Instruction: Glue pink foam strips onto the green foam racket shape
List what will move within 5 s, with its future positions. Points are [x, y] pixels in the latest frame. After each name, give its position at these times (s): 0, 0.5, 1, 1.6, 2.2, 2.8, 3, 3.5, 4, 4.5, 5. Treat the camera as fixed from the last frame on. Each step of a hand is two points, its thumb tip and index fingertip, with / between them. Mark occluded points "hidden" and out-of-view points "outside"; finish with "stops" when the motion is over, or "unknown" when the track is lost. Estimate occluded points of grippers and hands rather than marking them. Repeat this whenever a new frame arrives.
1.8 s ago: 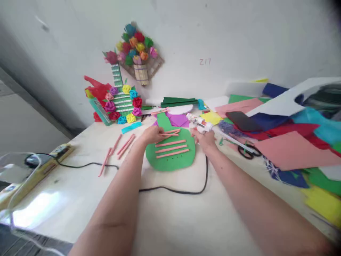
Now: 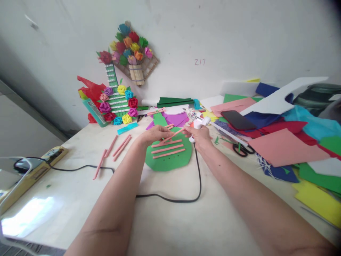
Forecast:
white hot glue gun: [199, 122] [199, 121] [195, 123] [194, 124] [190, 125] [189, 126] [188, 126] [187, 126] [189, 125] [191, 124] [187, 126]
pink foam strip: [174, 134] [165, 131] [159, 128] [160, 128] [159, 129] stops
left hand: [175, 135]/[174, 139] [166, 131]/[169, 133] [159, 129]/[162, 129] [160, 129]/[161, 130] [159, 129]/[160, 129] [160, 130]/[161, 132] stops
right hand: [185, 126]/[189, 125] [187, 122]/[189, 124] [186, 128]/[186, 131] [186, 129]/[186, 133] [184, 132]/[185, 137] [182, 133]/[184, 134] [181, 133]/[183, 134] [180, 134]/[184, 135] [181, 131]/[186, 133] [182, 130]/[187, 133] [179, 133]/[185, 136]

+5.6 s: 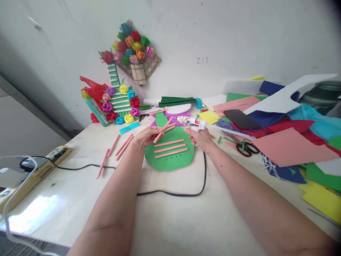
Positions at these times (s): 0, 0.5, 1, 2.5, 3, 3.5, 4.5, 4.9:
white hot glue gun: [193, 124] [189, 126] [186, 128] [185, 129] stops
left hand: [163, 130]/[165, 131] [162, 129]/[164, 130] [162, 128]/[165, 128] [161, 127]/[163, 126] stops
right hand: [185, 129]/[189, 131] [181, 133]/[185, 134] [179, 135]/[182, 135] [177, 135]/[180, 136] unknown

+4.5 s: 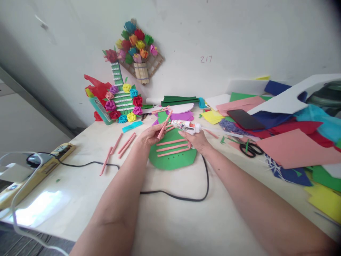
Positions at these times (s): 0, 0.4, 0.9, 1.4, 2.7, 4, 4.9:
white hot glue gun: [188, 127] [186, 128] [184, 129] [186, 128] [183, 130] [180, 132] [179, 133]
right hand: [179, 133]/[182, 133] [178, 135]/[180, 134] [177, 137]/[177, 135] [179, 135]/[181, 136] [177, 137]/[176, 135] [175, 140]/[175, 135] [174, 141]/[174, 138]

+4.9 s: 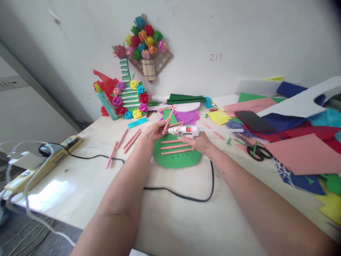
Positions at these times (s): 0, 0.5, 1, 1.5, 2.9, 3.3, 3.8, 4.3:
white hot glue gun: [185, 131] [185, 131] [185, 131] [207, 121] [218, 120] stops
pink foam strip: [169, 120] [169, 121] [169, 121] [167, 120] [177, 134] stops
left hand: [168, 120]/[170, 120] [168, 120]/[170, 121] [168, 121]/[169, 121] [167, 120]/[166, 121] [175, 134]/[175, 134] stops
right hand: [179, 139]/[180, 136] [180, 139]/[180, 135] [181, 140]/[182, 136] [196, 125]/[199, 132] [208, 120]/[209, 125] stops

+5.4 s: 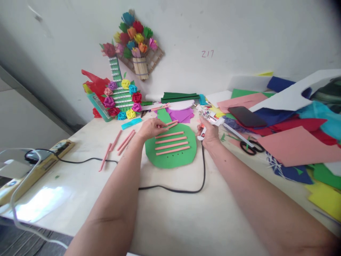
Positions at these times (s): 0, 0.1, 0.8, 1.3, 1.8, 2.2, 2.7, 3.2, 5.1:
white hot glue gun: [210, 117] [210, 116] [193, 121] [189, 121] [187, 122] [187, 121] [186, 122] [186, 122] [197, 119]
left hand: [167, 130]/[166, 127] [163, 127]/[161, 123] [158, 133]/[156, 120] [168, 131]/[164, 119] [169, 133]/[164, 119] [170, 134]/[165, 121] [169, 134]/[165, 122] [166, 129]/[162, 120] [153, 129]/[152, 130]
right hand: [201, 117]/[201, 124] [201, 117]/[201, 123] [186, 129]/[187, 127] [184, 130]/[186, 131] [184, 130]/[186, 131] [184, 131]/[186, 131] [183, 132]/[185, 132] [183, 131]/[185, 132] [190, 126]/[191, 125]

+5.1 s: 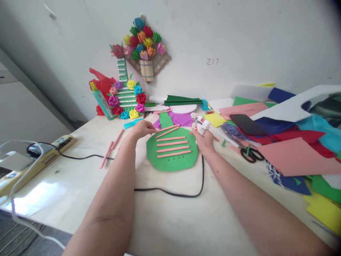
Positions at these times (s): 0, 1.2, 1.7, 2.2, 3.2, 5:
white hot glue gun: [200, 123] [202, 123] [202, 123] [205, 122] [201, 122] [193, 126]
pink foam strip: [168, 128] [170, 128] [163, 119] [158, 116] [160, 118] [147, 124]
pink foam strip: [167, 133] [167, 133] [166, 126] stops
left hand: [156, 131]/[154, 131] [165, 133]/[164, 132] [159, 125]/[156, 125] [157, 120]/[157, 117] [160, 124]/[159, 123] [148, 126]/[146, 125]
right hand: [193, 129]/[193, 129] [194, 129]/[195, 128] [195, 129]/[194, 129] [197, 127]/[198, 126] [192, 127]/[193, 130] [187, 131]/[187, 133]

